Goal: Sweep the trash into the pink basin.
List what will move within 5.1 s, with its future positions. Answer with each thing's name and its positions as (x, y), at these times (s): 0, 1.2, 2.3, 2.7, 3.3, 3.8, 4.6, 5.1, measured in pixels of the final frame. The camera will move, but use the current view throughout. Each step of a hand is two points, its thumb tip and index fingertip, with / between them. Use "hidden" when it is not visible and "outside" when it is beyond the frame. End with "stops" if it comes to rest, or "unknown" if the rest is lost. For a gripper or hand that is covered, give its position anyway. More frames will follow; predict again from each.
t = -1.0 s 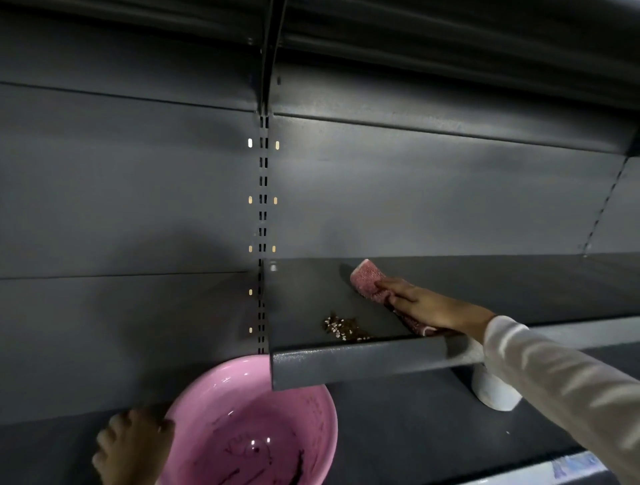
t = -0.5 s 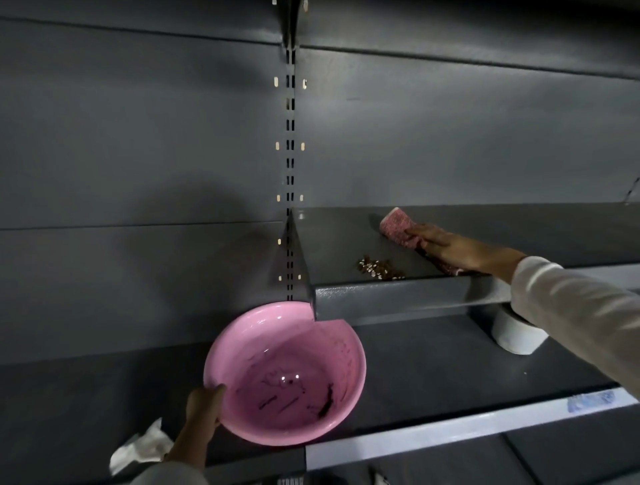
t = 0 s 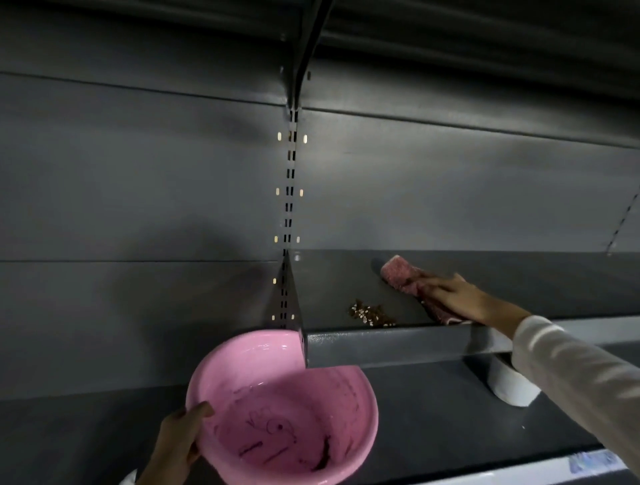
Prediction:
pink plastic basin: (282, 412) (297, 387) (312, 386) (336, 397) (261, 414) (234, 429) (226, 425) (227, 425)
pink cleaning cloth: (412, 282) (308, 270) (366, 263) (378, 293) (240, 351) (227, 409) (249, 387) (242, 438)
small pile of dark debris: (370, 315) (256, 425) (271, 423) (288, 430) (215, 452) (191, 465) (189, 447) (186, 453)
left hand: (215, 416)/(213, 420) (209, 390)/(220, 388) (228, 384)/(232, 389) (252, 387)/(259, 388) (170, 422)/(182, 418) (156, 443)/(162, 434) (153, 439)/(157, 431) (152, 436)/(152, 437)
right hand: (422, 288)/(410, 280) (315, 247)/(306, 253) (378, 241)/(362, 240) (394, 305)/(384, 312) (242, 319)/(242, 322) (242, 405)/(225, 389) (253, 378)/(254, 365) (232, 449)/(238, 429)

